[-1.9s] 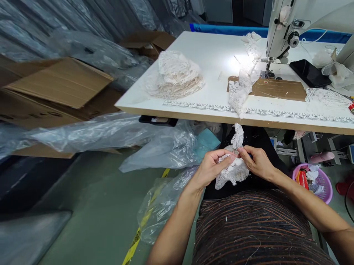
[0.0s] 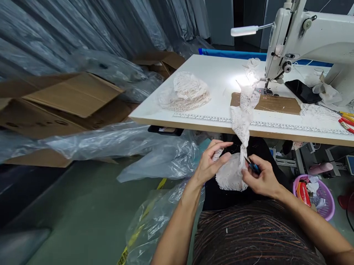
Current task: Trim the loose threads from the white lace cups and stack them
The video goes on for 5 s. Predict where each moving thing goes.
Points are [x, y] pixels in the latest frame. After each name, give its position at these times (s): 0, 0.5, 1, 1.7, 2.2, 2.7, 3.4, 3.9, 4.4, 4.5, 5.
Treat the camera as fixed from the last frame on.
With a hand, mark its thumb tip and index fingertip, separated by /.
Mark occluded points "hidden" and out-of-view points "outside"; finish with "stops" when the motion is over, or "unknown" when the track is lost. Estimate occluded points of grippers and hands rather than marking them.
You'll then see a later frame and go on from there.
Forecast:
blue thread snips: [253, 166] [249, 160] [244, 158] [291, 113] [290, 108] stops
white lace cup: [230, 168] [239, 177] [239, 176] [240, 174] [242, 171] [241, 171] [238, 173] stops
left hand: [232, 155]/[234, 147] [244, 163]/[243, 165] [241, 161]/[241, 164] [241, 161]/[241, 163] [231, 155]/[232, 153] [241, 175]/[241, 170] [236, 179]/[231, 177] [234, 177]/[232, 175] [234, 168]/[227, 169] [234, 168]/[226, 169] [234, 166]/[229, 162]
right hand: [242, 170]/[246, 171] [249, 160]/[250, 171] [244, 156]/[245, 167] [272, 121]/[271, 113] [252, 157]/[250, 158] [250, 155]/[249, 158] [238, 178]/[238, 184] [239, 176]/[232, 184] [240, 169]/[239, 169] [240, 168]/[241, 169] [241, 165]/[245, 167]

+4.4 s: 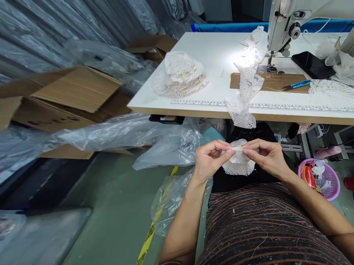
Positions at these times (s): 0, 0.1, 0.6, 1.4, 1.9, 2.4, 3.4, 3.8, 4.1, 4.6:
blue thread snips: [297, 85] [297, 85] [297, 85] [297, 85] [297, 85] [297, 85] [279, 87] [249, 154] [249, 170] [246, 151]
white lace cup: [239, 156] [239, 156] [240, 156] [238, 158] [231, 157] [234, 157] [243, 153] stops
white lace cup: [241, 113] [241, 113] [241, 113] [241, 113] [241, 113] [241, 113] [231, 129] [228, 160] [234, 168] [239, 173]
chain of white lace cups: [250, 76] [250, 76] [250, 76] [250, 76] [250, 76] [250, 76] [248, 80] [239, 94] [241, 100] [240, 103]
left hand: [236, 152]/[230, 153] [236, 152]/[228, 153] [236, 150]/[231, 146] [232, 151]/[229, 152] [249, 166]/[252, 165] [221, 149]/[221, 143] [236, 139]/[235, 148] [234, 168]/[228, 184] [233, 155]/[239, 148] [241, 158]/[241, 159]
right hand: [242, 152]/[241, 153] [242, 152]/[243, 153] [243, 149]/[247, 151] [248, 144]/[250, 143] [251, 146]/[252, 144] [251, 142]/[249, 141] [277, 92]/[268, 91] [235, 160]/[244, 163] [240, 175]/[240, 180] [245, 147]/[243, 162]

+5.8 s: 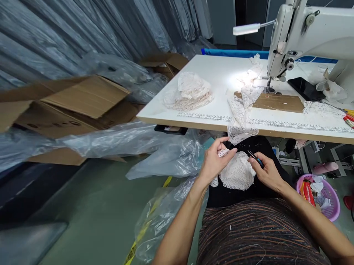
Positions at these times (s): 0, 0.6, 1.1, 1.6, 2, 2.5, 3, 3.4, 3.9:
blue thread snips: [256, 159] [256, 159] [255, 171] [245, 162] [249, 162] [254, 163] [264, 168] [264, 158] [265, 150]
white lace cup: [220, 160] [233, 171] [238, 176] [238, 177] [237, 175] [238, 175] [241, 175] [244, 172] [253, 164]
chain of white lace cups: [242, 110] [244, 121] [252, 107] stops
left hand: [235, 149]/[231, 141] [242, 165]/[242, 165] [246, 169]/[242, 169] [243, 165]/[243, 168] [242, 165]/[240, 169] [238, 166]/[236, 157] [224, 174]/[222, 163] [229, 176]/[229, 168] [229, 165]/[226, 159]
right hand: [249, 159]/[250, 166] [244, 159]/[246, 169] [243, 173]/[240, 175] [243, 157]/[242, 171] [242, 162]/[244, 173] [242, 167]/[244, 170] [250, 175]/[250, 180] [252, 164]/[251, 167] [253, 153]/[253, 156]

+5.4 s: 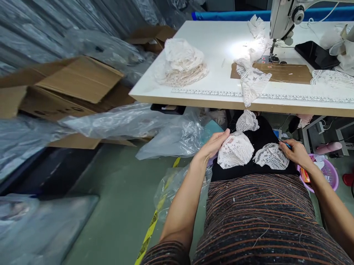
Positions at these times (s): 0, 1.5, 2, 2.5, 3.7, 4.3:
blue thread snips: [285, 144] [294, 86] stops
white lace cup: [332, 79] [332, 79] [322, 80] [298, 95] [323, 89] [242, 140]
right hand: [279, 143]/[278, 146] [329, 83]/[322, 73] [323, 88]/[320, 92] [332, 59]/[321, 68] [339, 70]/[346, 74] [257, 128]/[245, 132]

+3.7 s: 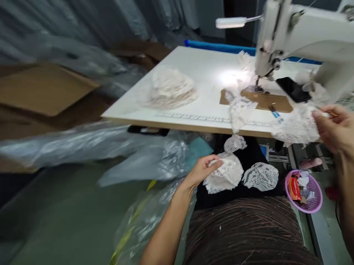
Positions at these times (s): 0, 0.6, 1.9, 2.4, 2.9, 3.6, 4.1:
white lace cup: [297, 125] [228, 169] [227, 175] [225, 175] [229, 175] [223, 173] [224, 174]
left hand: [225, 165]/[220, 167] [236, 186]/[235, 187] [224, 170]/[220, 169] [226, 170]/[213, 161] [224, 180]/[223, 163] [222, 180]/[227, 177] [214, 174]/[215, 167]
right hand: [307, 112]/[313, 114] [243, 156]/[231, 162] [228, 168]/[230, 170] [229, 169]/[234, 165] [231, 163]/[232, 164] [234, 164]/[235, 161] [234, 162]/[234, 159]

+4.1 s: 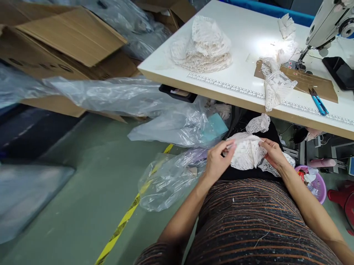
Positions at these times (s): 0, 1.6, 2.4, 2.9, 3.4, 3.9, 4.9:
white lace cup: [245, 151] [205, 39] stops
chain of white lace cups: [277, 82] [277, 82] [278, 87] [268, 106] [255, 107] [257, 109] [260, 114]
left hand: [237, 148]/[238, 142] [193, 24]/[177, 19] [268, 101]/[264, 109] [252, 145]/[248, 152] [254, 122]/[253, 122] [257, 143]/[257, 147] [265, 151]/[265, 155]
right hand: [257, 142]/[256, 140] [261, 144]/[261, 142] [275, 130]/[266, 127] [271, 91]/[278, 77] [249, 95]/[237, 91] [251, 94]/[246, 85] [266, 96]/[259, 101]

